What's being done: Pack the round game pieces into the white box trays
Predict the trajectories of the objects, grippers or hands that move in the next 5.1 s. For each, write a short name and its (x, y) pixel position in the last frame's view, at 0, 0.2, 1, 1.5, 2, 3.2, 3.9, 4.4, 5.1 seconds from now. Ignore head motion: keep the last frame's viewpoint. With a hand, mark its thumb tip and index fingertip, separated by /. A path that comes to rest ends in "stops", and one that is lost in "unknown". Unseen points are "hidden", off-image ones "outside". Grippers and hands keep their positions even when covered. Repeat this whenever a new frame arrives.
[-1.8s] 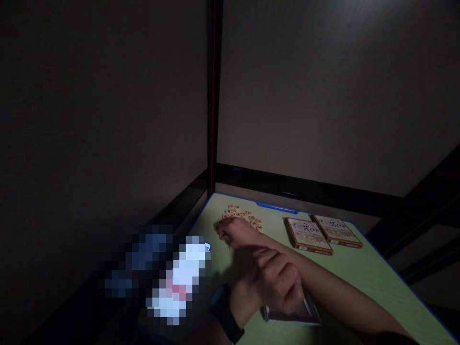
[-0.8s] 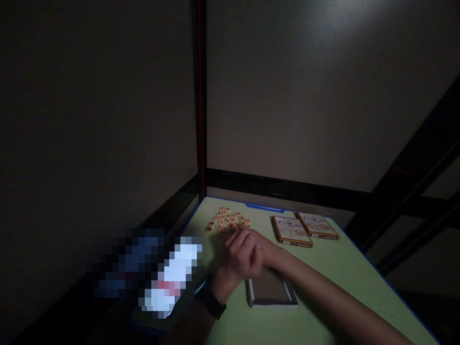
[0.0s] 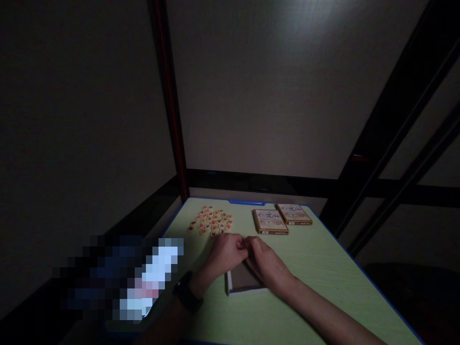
round wooden game piece: hidden (257, 238) (242, 258) (242, 256) (237, 255) stops
left hand: (242, 249)/(243, 251) (239, 243)/(239, 238) (231, 260)/(234, 249) (230, 259)/(233, 251) (233, 263)/(236, 254) (199, 232)/(203, 231) (206, 236)/(211, 232) (208, 237)/(215, 236) (223, 243)/(228, 241)
right hand: (247, 255)/(243, 249) (255, 245)/(252, 238) (243, 263)/(238, 260) (243, 259)/(238, 256) (237, 260)/(233, 260) (256, 246)/(247, 247) (254, 249)/(246, 251) (244, 227)/(235, 227) (218, 212)/(214, 216)

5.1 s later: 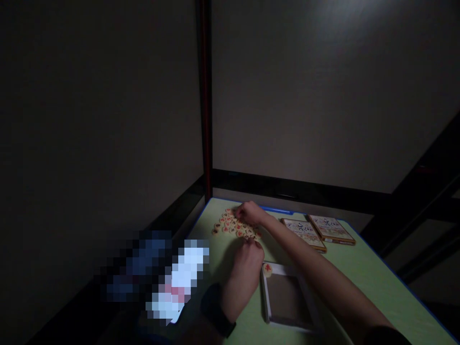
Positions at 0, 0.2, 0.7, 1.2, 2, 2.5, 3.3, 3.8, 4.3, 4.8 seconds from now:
round wooden game piece: hidden hidden hidden hidden hidden hidden (257, 215) (289, 235) (287, 248) (286, 251)
left hand: (250, 253)/(255, 250) (251, 252)/(254, 247) (251, 252)/(255, 247) (252, 253)/(254, 249) (251, 251)/(254, 246) (252, 251)/(255, 244) (254, 232)/(258, 227) (290, 232)/(284, 231) (290, 234)/(281, 247) (290, 235)/(282, 251)
right hand: (243, 217)/(238, 220) (236, 214)/(234, 216) (229, 215)/(226, 211) (232, 216)/(224, 217) (227, 226)/(225, 229) (226, 225)/(223, 224) (257, 219)/(252, 214) (290, 240)/(287, 229) (287, 254)/(283, 244) (283, 256)/(283, 248)

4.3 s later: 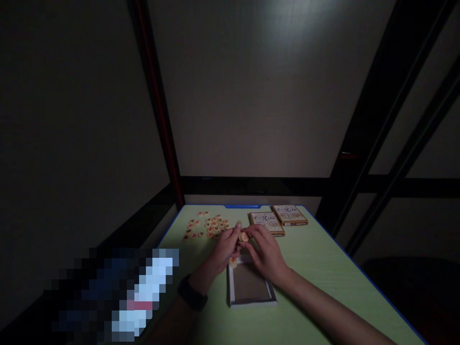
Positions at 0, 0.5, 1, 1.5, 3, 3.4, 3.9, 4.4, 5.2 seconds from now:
round wooden game piece: (244, 237) (245, 240) (242, 264) (240, 262) stops
left hand: (244, 224)/(243, 238) (245, 225)/(244, 241) (229, 246)/(231, 247) (233, 271)/(234, 256) (189, 233)/(192, 235) (191, 232)/(193, 233) (195, 231)/(200, 232) (210, 232)/(214, 234) (236, 234)/(236, 239)
right hand: (245, 242)/(241, 234) (242, 245)/(243, 238) (245, 269)/(245, 267) (245, 267)/(239, 259) (251, 239)/(250, 240) (234, 241)/(230, 243) (228, 247)/(224, 242) (234, 243)/(230, 245) (204, 212)/(200, 212)

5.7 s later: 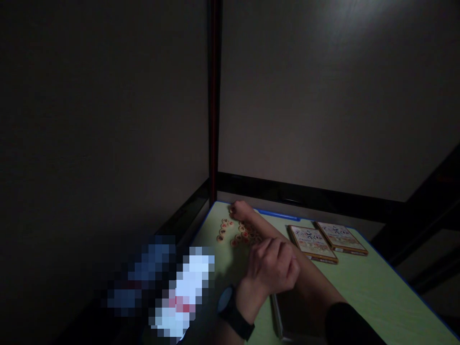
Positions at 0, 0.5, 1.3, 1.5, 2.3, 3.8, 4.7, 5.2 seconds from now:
round wooden game piece: (232, 210) (257, 215) (310, 265) (308, 264) (314, 276) (277, 286) (276, 291) (277, 293)
left hand: (291, 255)/(288, 258) (277, 240)/(278, 244) (309, 258)/(309, 260) (311, 259)/(308, 262) (323, 278)/(313, 266) (268, 263)/(269, 276) stops
right hand: (233, 215)/(231, 215) (259, 219)/(252, 214) (320, 278)/(315, 262) (324, 280)/(323, 268) (317, 286)/(317, 268) (282, 304)/(269, 292) (283, 297)/(275, 294) (286, 298)/(280, 296)

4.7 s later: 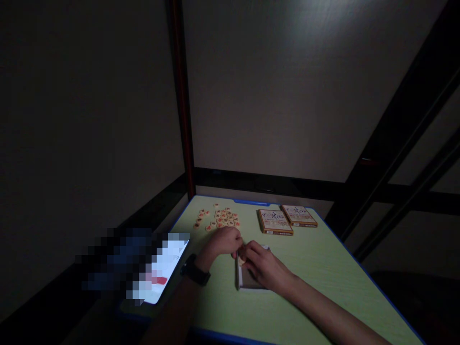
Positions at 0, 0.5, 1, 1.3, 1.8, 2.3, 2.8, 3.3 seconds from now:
right hand: (247, 263)/(240, 262) (249, 263)/(243, 262) (258, 257)/(254, 254) (256, 256)/(252, 254) stops

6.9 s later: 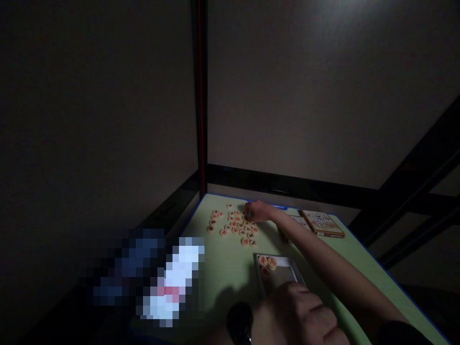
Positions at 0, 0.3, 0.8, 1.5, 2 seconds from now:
round wooden game piece: hidden hidden (250, 224) (254, 229) (268, 229)
left hand: outside/(324, 339) outside/(325, 344) outside/(327, 343) (326, 311)/(312, 312) (265, 225)/(264, 226)
right hand: (249, 220)/(246, 215) (251, 220)/(247, 216) (260, 231)/(253, 234) (260, 234)/(255, 235) (270, 233)/(265, 231)

